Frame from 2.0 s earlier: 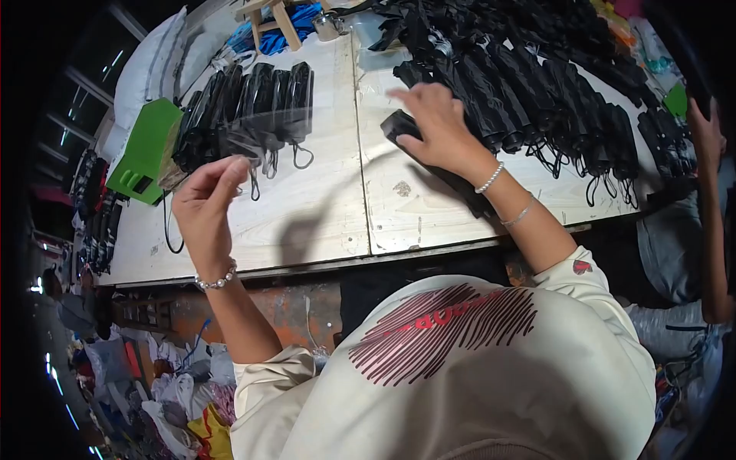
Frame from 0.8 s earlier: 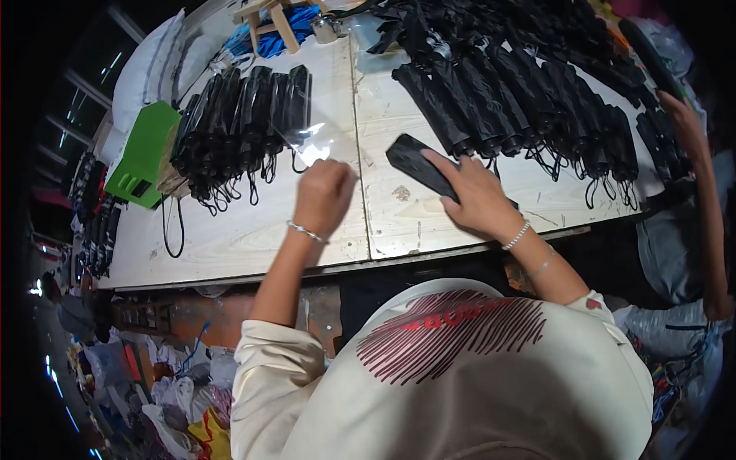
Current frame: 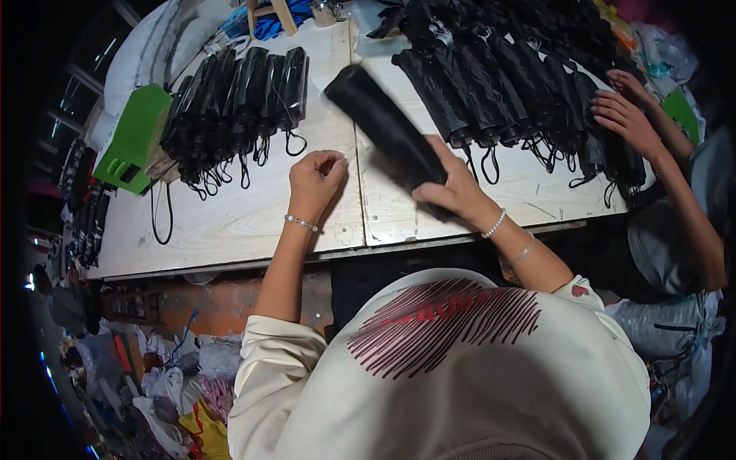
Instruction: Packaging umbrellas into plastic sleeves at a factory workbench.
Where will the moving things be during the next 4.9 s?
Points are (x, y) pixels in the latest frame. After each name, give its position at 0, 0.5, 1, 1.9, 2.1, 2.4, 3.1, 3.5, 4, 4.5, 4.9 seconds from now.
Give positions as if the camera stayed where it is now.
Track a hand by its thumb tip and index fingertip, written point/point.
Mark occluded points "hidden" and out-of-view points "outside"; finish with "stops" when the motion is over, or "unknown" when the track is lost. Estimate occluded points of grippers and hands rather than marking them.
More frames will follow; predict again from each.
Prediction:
black folded umbrella: (393, 138) (404, 178) (395, 172) (391, 174) (388, 175) (381, 171) (324, 112) (176, 98) (182, 100) stops
clear plastic sleeve: (328, 124) (262, 126) (290, 139) (296, 117) (306, 119) (305, 99) (321, 107) (176, 98) stops
clear plastic sleeve: hidden hidden hidden hidden hidden hidden hidden hidden (366, 34) (371, 62) (352, 128)
left hand: (337, 165)/(338, 160) (326, 152)/(327, 148) (338, 136)/(337, 148) (315, 131)/(340, 117) (354, 142)/(365, 136) (341, 140)/(336, 121) (369, 152)/(371, 153) (180, 115)/(164, 115) (364, 76)/(364, 60) (384, 104)/(371, 92) (369, 187)/(360, 178)
right hand: (423, 189)/(414, 136) (441, 204)/(407, 159) (446, 208)/(417, 156) (431, 224)/(409, 151) (423, 229)/(403, 151) (418, 219)/(410, 137) (407, 194)/(396, 142) (421, 236)/(408, 203) (421, 241)/(408, 207) (418, 239)/(404, 204) (417, 223)/(400, 191)

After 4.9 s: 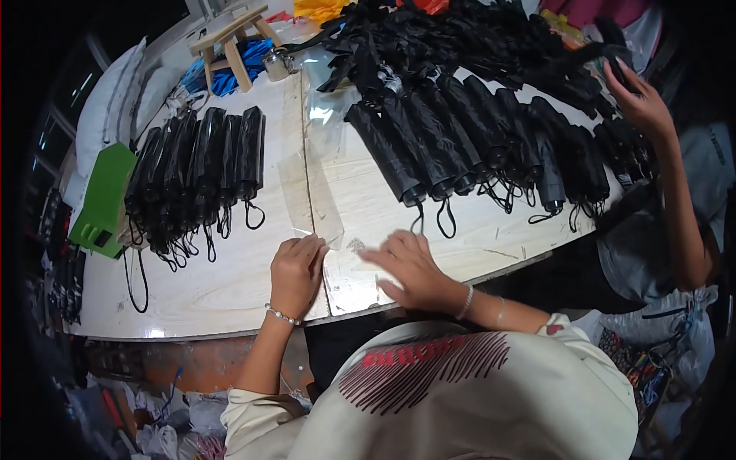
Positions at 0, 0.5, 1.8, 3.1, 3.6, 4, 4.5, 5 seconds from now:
black folded umbrella: (385, 153) (393, 148) (382, 277) (388, 264) (382, 274) (331, 241) (292, 192) (226, 141)
clear plastic sleeve: (311, 195) (322, 188) (331, 182) (324, 182) (273, 210) (278, 188) (284, 194) (226, 141)
left hand: (333, 254)/(324, 246) (318, 242)/(314, 240) (316, 224)/(310, 218) (303, 211)/(299, 209) (378, 265)/(378, 211) (355, 234)/(364, 217) (344, 202)/(359, 207) (229, 156)/(202, 151)
right hand: (384, 285)/(364, 256) (366, 168)/(361, 145) (414, 307)/(385, 245) (436, 293)/(403, 249) (442, 314)/(383, 266) (407, 285)/(399, 202) (357, 214)/(337, 164) (412, 229)/(397, 197)

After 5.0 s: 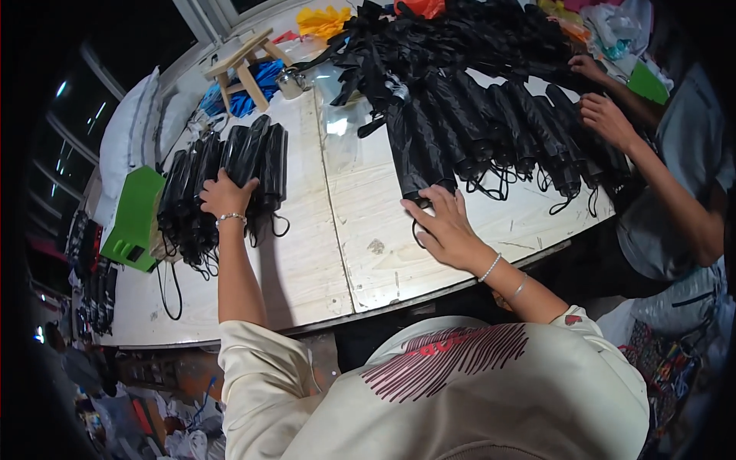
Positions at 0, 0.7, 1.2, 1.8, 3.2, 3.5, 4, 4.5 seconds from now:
black folded umbrella: (406, 155) (406, 155) (406, 155) (409, 149) (420, 251) (403, 244) (395, 241) (385, 245)
clear plastic sleeve: hidden (353, 180) (343, 184) (317, 162) (330, 171) (319, 163) (278, 167) (244, 185)
left hand: (250, 174)/(224, 171) (371, 224)/(367, 224) (336, 225)/(335, 223) (307, 203)/(306, 202) (343, 207)/(346, 208) (320, 199)/(324, 193) (303, 203)/(323, 178) (315, 213)/(347, 189)
right hand: (425, 229)/(408, 199) (418, 223)/(405, 196) (368, 213)/(368, 208) (399, 177)/(395, 156) (461, 282)/(438, 243) (458, 283)/(440, 239) (454, 286)/(446, 227) (451, 291)/(430, 233)

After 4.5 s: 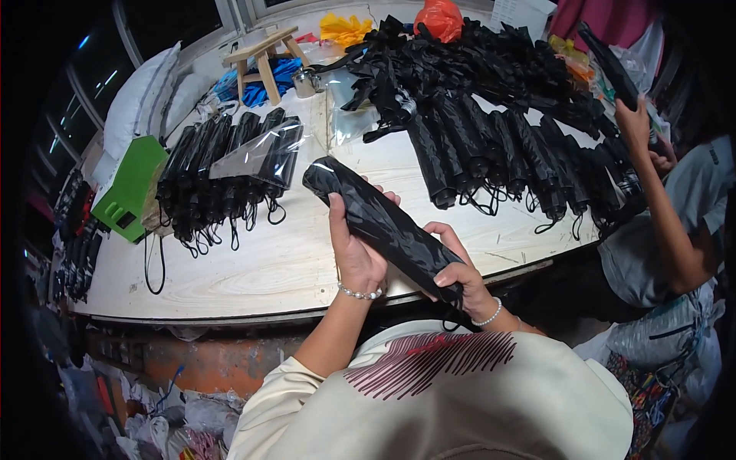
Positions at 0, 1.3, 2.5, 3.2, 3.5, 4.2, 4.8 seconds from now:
black folded umbrella: (386, 232) (405, 170) (409, 209) (409, 209) (409, 209) (421, 223) (425, 231)
clear plastic sleeve: (265, 155) (360, 73) (391, 124) (333, 89) (245, 74) (337, 181) (335, 178)
left hand: (326, 193)/(358, 178) (322, 92)/(349, 84) (387, 113)/(395, 110) (300, 104)/(300, 101) (226, 81)/(223, 79) (346, 227)/(347, 224) (345, 220)/(346, 215)
right hand: (441, 284)/(426, 231) (448, 235)/(454, 192) (406, 129)/(404, 121) (401, 177)/(398, 190) (438, 197)/(430, 186) (429, 239)/(407, 193) (406, 237)/(391, 187)

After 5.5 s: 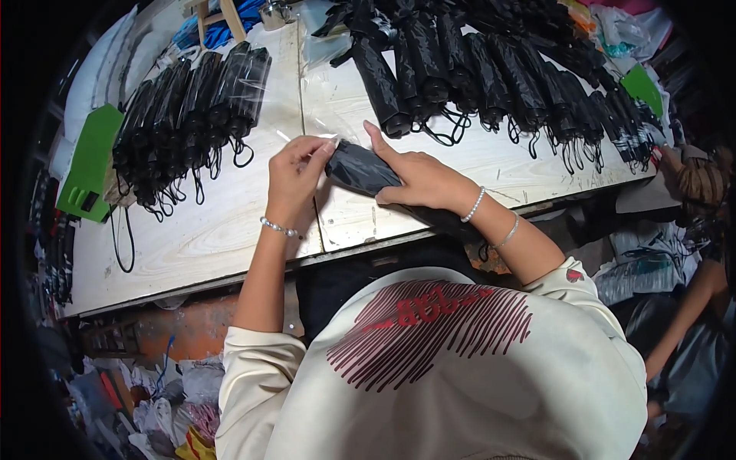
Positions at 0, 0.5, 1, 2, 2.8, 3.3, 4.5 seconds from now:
black folded umbrella: (400, 190) (394, 183) (407, 190) (405, 190) (404, 182) (408, 193) (362, 146)
clear plastic sleeve: (270, 98) (240, 83) (219, 88) (278, 128) (333, 92) (329, 85) (253, 90)
left hand: (330, 148)/(333, 144) (306, 138)/(294, 130) (313, 139)/(322, 118) (324, 134)/(347, 107) (342, 128)/(356, 118) (353, 132)/(371, 128) (268, 88)/(285, 87)
right hand: (385, 198)/(361, 139) (382, 197)/(361, 132) (387, 189)/(373, 111) (383, 179)/(381, 99) (376, 184)/(375, 110) (376, 166)/(379, 105) (440, 208)/(411, 150)

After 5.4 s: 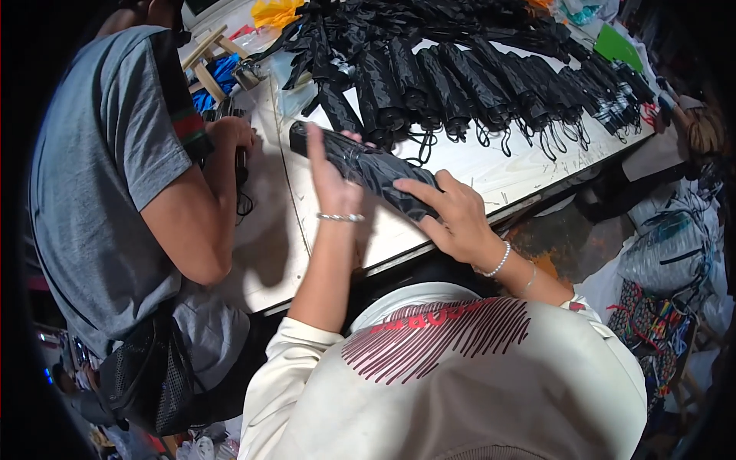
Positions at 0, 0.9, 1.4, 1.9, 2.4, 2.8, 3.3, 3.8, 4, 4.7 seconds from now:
black folded umbrella: (370, 170) (362, 164) (362, 154) (357, 149) (345, 143) (350, 152) (352, 137) (395, 106) (387, 107) (199, 190)
clear plastic sleeve: (305, 136) (318, 129) (334, 135) (301, 120) (289, 120) (335, 143) (350, 135) (394, 99) (387, 102) (199, 188)
left hand: (312, 125)/(336, 133) (335, 125)/(342, 127) (337, 134)/(353, 134) (353, 132)/(368, 135) (302, 115)/(313, 117) (319, 117)/(334, 118) (380, 139)/(398, 147) (386, 154)/(401, 156) (380, 163)/(386, 159) (219, 199)/(200, 203)
right hand: (426, 215)/(403, 181) (399, 210)/(391, 162) (403, 196)/(392, 139) (401, 192)/(392, 149) (398, 187)/(391, 146) (391, 167)/(385, 145) (397, 125)/(393, 105) (404, 109)/(400, 79) (385, 125)/(386, 90) (394, 205)/(374, 192)

